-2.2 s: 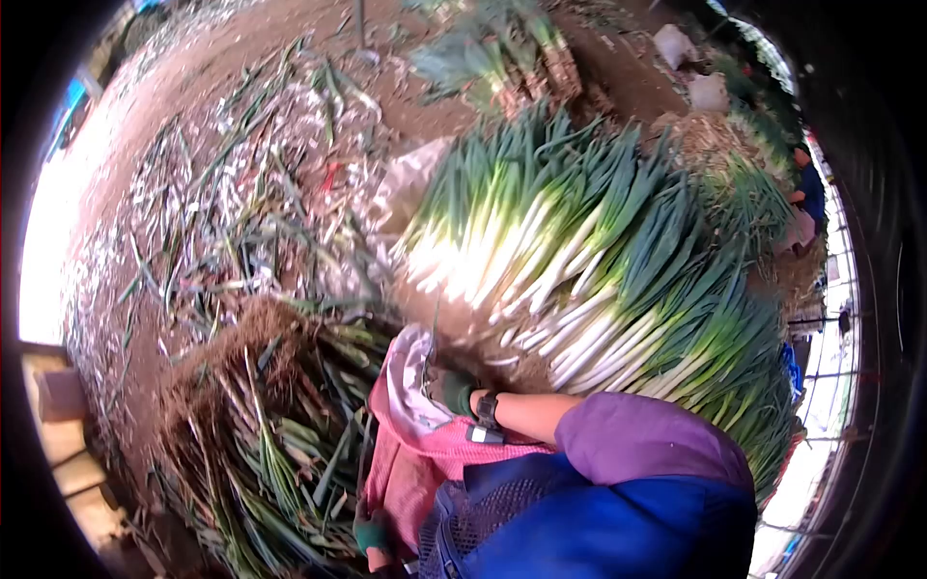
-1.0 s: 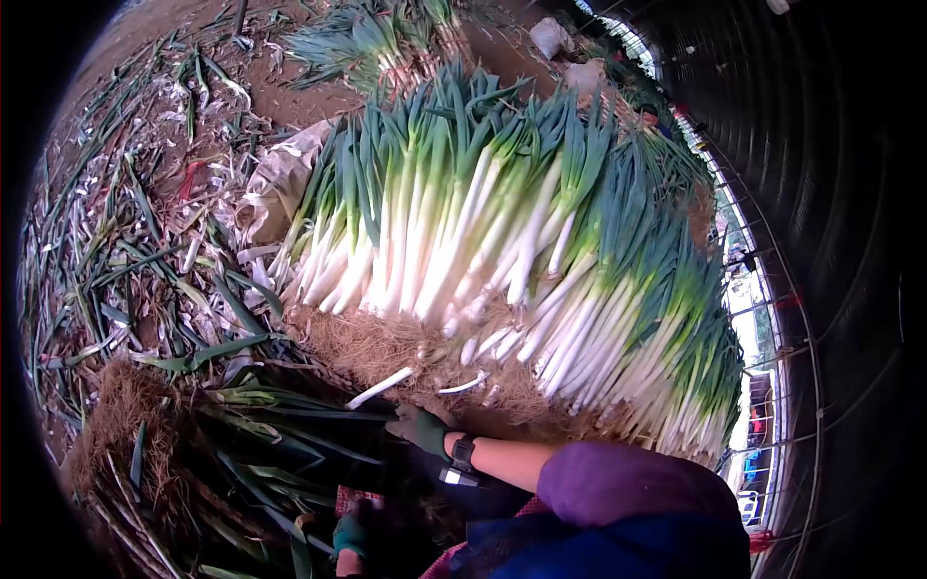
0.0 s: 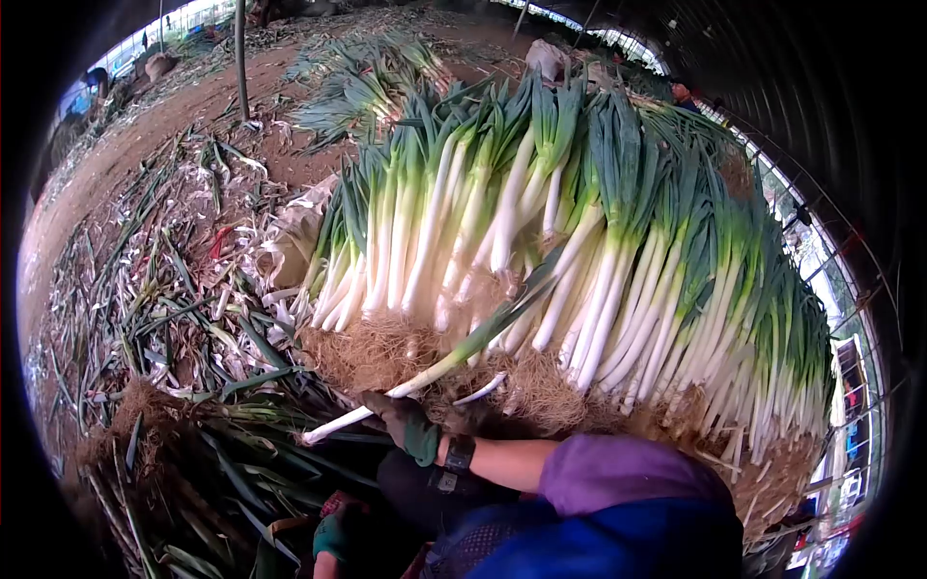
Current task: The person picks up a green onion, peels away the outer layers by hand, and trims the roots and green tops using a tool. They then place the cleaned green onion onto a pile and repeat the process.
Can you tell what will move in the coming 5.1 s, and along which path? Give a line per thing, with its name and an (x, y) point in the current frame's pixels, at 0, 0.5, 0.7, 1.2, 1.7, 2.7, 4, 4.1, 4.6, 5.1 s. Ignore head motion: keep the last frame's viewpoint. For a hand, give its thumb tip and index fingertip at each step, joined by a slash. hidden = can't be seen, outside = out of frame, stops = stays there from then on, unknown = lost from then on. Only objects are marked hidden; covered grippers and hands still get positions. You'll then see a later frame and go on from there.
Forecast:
single peeled green onion: (442, 368) (564, 423) (665, 362) (597, 319) hidden hidden hidden hidden hidden hidden
air peeling gun with hose: hidden hidden hidden hidden hidden outside outside outside (211, 354) (270, 356)
bunch of green onions: hidden hidden hidden hidden hidden hidden hidden hidden (228, 496) (228, 425)
left hand: (367, 518)/(363, 509) (385, 523)/(370, 511) (400, 537)/(382, 525) outside/(393, 567) outside (386, 564)/(433, 542) outside outside (264, 517)/(255, 504) (236, 427)/(231, 443)
right hand: (367, 396)/(361, 403) (439, 551)/(434, 558) (597, 488)/(577, 493) (556, 441)/(552, 446) (463, 470)/(471, 459) outside outside outside (224, 398)/(222, 411) (280, 386)/(277, 391)

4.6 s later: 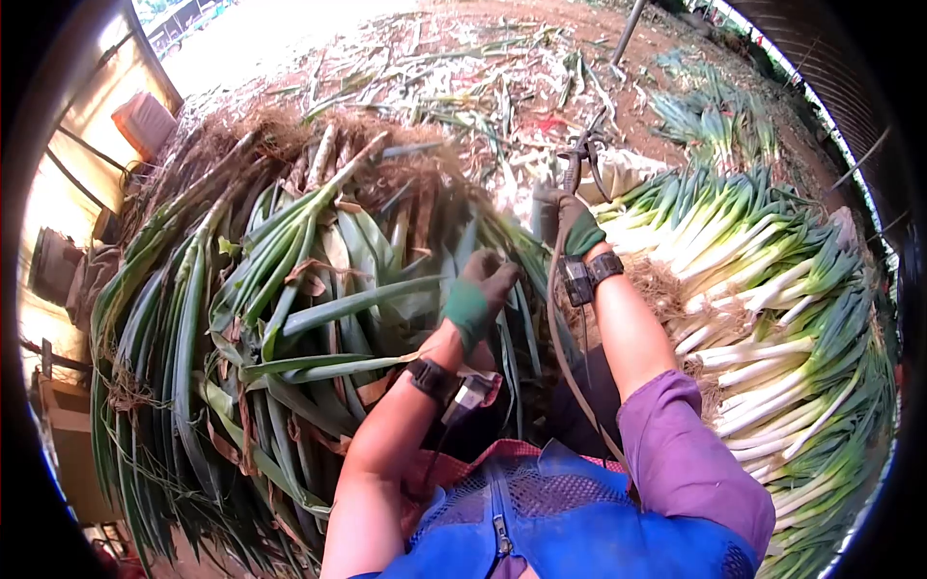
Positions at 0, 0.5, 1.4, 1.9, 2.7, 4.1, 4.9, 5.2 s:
air peeling gun with hose: (575, 165) (548, 218) (517, 233) (503, 277) (520, 274) (488, 376) (502, 336) (497, 325)
bunch of green onions: (500, 232) (503, 213) (447, 230) (465, 260) (482, 259) (464, 282) (474, 291) (476, 296)
left hand: (514, 266)/(499, 259) (510, 220)/(481, 226) (442, 209)/(455, 199) (465, 264)/(435, 230) (484, 290)/(466, 271) (470, 317)/(473, 315) (491, 322)/(498, 322) (460, 297)/(474, 306)
right hand: (547, 193)/(539, 197) (535, 240)/(526, 240) (503, 271)/(488, 255) (484, 297)/(480, 304) (505, 315)/(506, 315) (494, 406)/(485, 392) (492, 386)/(506, 317) (497, 367)/(513, 321)

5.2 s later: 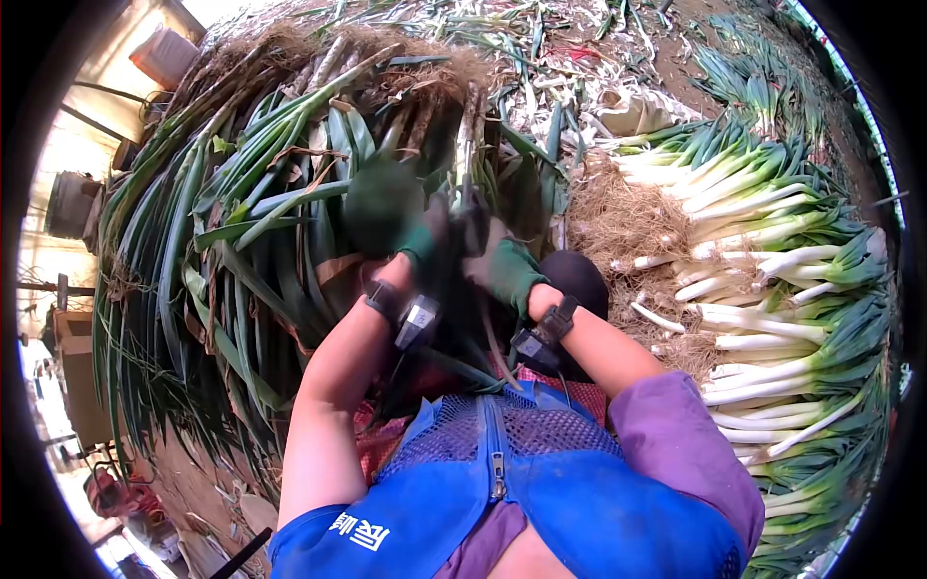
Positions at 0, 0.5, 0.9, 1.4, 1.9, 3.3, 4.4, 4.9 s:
air peeling gun with hose: (475, 224) (498, 241) (500, 189) (507, 199) (481, 226) (506, 180) (473, 189) (489, 253)
bunch of green onions: (461, 195) (456, 199) (461, 196) (464, 198) (465, 201) (468, 198) (439, 188) (442, 197)
left hand: (444, 195)/(461, 208) (463, 214)/(469, 214) (460, 205)/(469, 208) (470, 231)/(470, 219) (463, 236)/(455, 220) (469, 236)/(459, 222) (435, 209)/(440, 218) (448, 227)/(450, 223)
right hand: (467, 267)/(495, 224) (505, 287)/(509, 278) (491, 222)/(496, 230) (493, 237)/(493, 237) (487, 258)/(498, 259) (497, 211)/(502, 211) (452, 237)/(451, 231) (494, 300)/(500, 286)

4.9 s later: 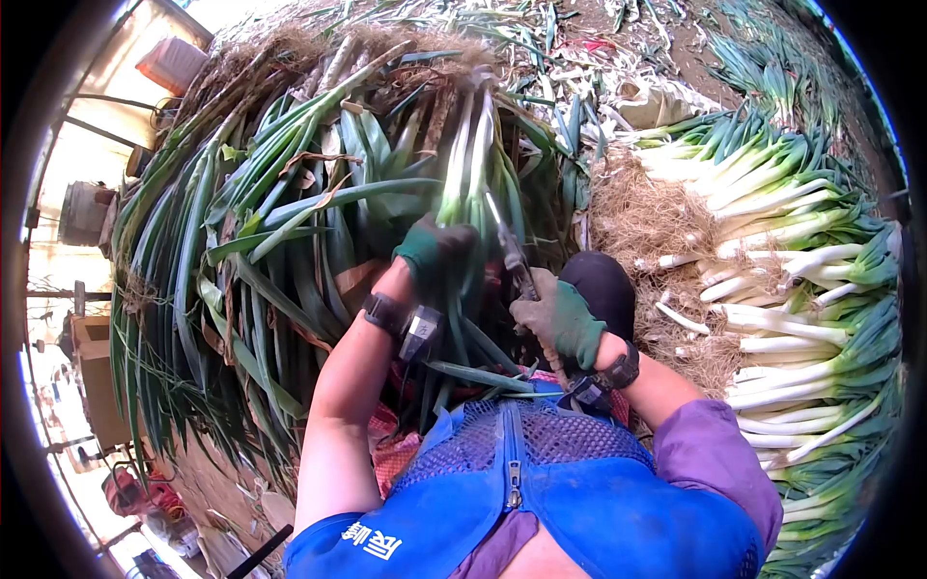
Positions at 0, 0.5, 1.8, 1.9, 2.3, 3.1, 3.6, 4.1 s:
air peeling gun with hose: (513, 258) (502, 162) (510, 164) (521, 155) (474, 229) (484, 250) (492, 267) (492, 267)
bunch of green onions: (462, 200) (466, 201) (480, 200) (484, 195) (393, 199) (519, 258) (465, 259) (425, 260)
stripped outer onion leaves: hidden hidden hidden hidden (511, 66) (690, 65) (653, 157) (647, 162)
left hand: (470, 231)/(471, 226) (472, 237)/(475, 236) (512, 226)/(522, 219) (508, 218)/(519, 209) (396, 226)/(423, 200) (497, 328)/(523, 286) (446, 336)/(467, 293) (413, 341)/(437, 301)
right hand: (518, 307)/(524, 292) (495, 190)/(503, 200) (491, 194)/(488, 175) (500, 191)/(496, 168) (469, 240)/(483, 224) (677, 41)/(678, 50) (651, 86)/(623, 87) (673, 85)/(669, 95)

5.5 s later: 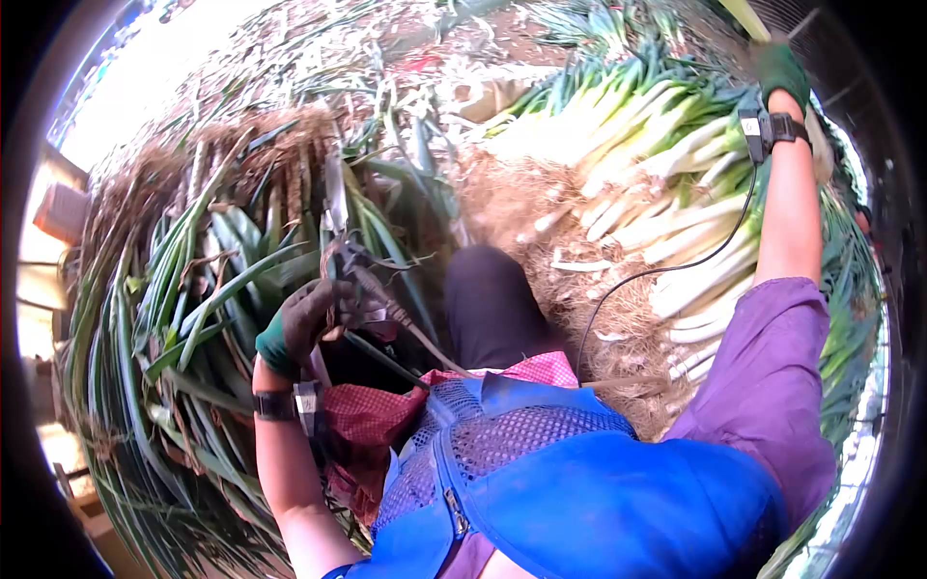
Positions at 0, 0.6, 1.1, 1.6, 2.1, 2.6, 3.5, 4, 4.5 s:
air peeling gun with hose: (352, 269) (373, 255) (370, 255) (375, 274) hidden hidden hidden hidden (476, 308)
bunch of green onions: (768, 51) (695, 165) (687, 158) (674, 169) hidden hidden hidden hidden hidden
left hand: (339, 298)/(350, 292) (396, 303)/(398, 296) (410, 311)/(414, 295) (433, 324)/(416, 331) (419, 344)/(416, 337) (431, 351)/(431, 338) (465, 400)/(481, 391) (457, 378)/(468, 370) (476, 330)/(474, 332)
right hand: (747, 37)/(760, 38) (694, 151)/(704, 170) (685, 144)/(686, 162) (676, 158)/(671, 175) (612, 382)/(610, 377) (590, 441)/(590, 427) (586, 446)/(583, 442) (581, 433)/(580, 432) (629, 408)/(633, 402)

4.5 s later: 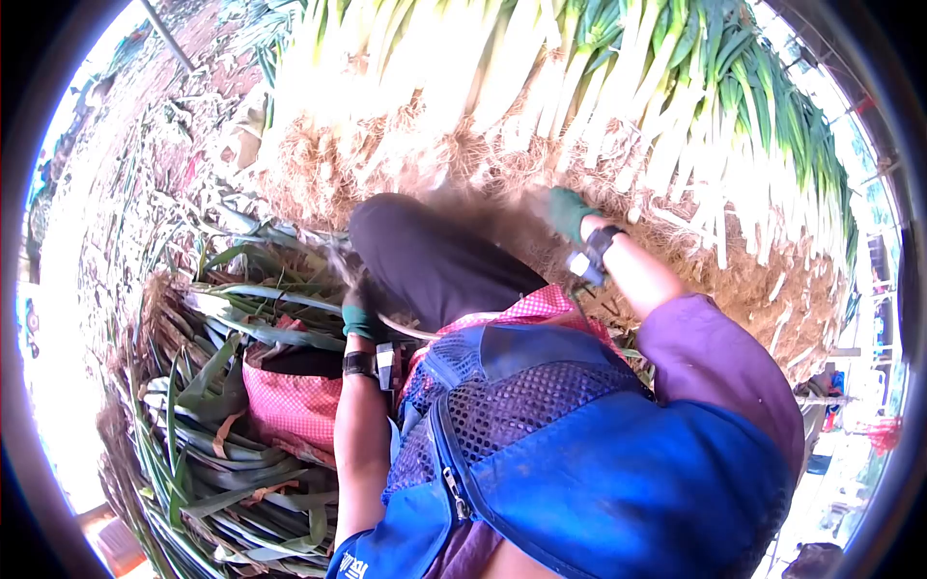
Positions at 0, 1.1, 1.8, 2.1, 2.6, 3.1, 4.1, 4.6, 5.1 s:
air peeling gun with hose: (348, 269) (218, 288) (211, 307) (214, 304) (205, 262) (199, 233) (207, 222) (229, 231) (224, 255)
bunch of unpeeled green onions: hidden (133, 436) (143, 407) (120, 423) (200, 294) (225, 285) (189, 267) hidden hidden
left hand: (366, 282)/(368, 286) (256, 330)/(238, 332) (147, 401)/(140, 410) (119, 413)/(126, 426) (200, 291)/(184, 317) (208, 273)/(184, 303) (198, 258)/(192, 265) unknown
right hand: (526, 208)/(529, 202) (211, 320)/(227, 291) (223, 330)/(224, 317) (223, 324)/(226, 308) (211, 291)/(220, 277) (207, 264)/(207, 249) (217, 247)/(218, 244) (234, 255)/(237, 256) (226, 278)/(237, 267)

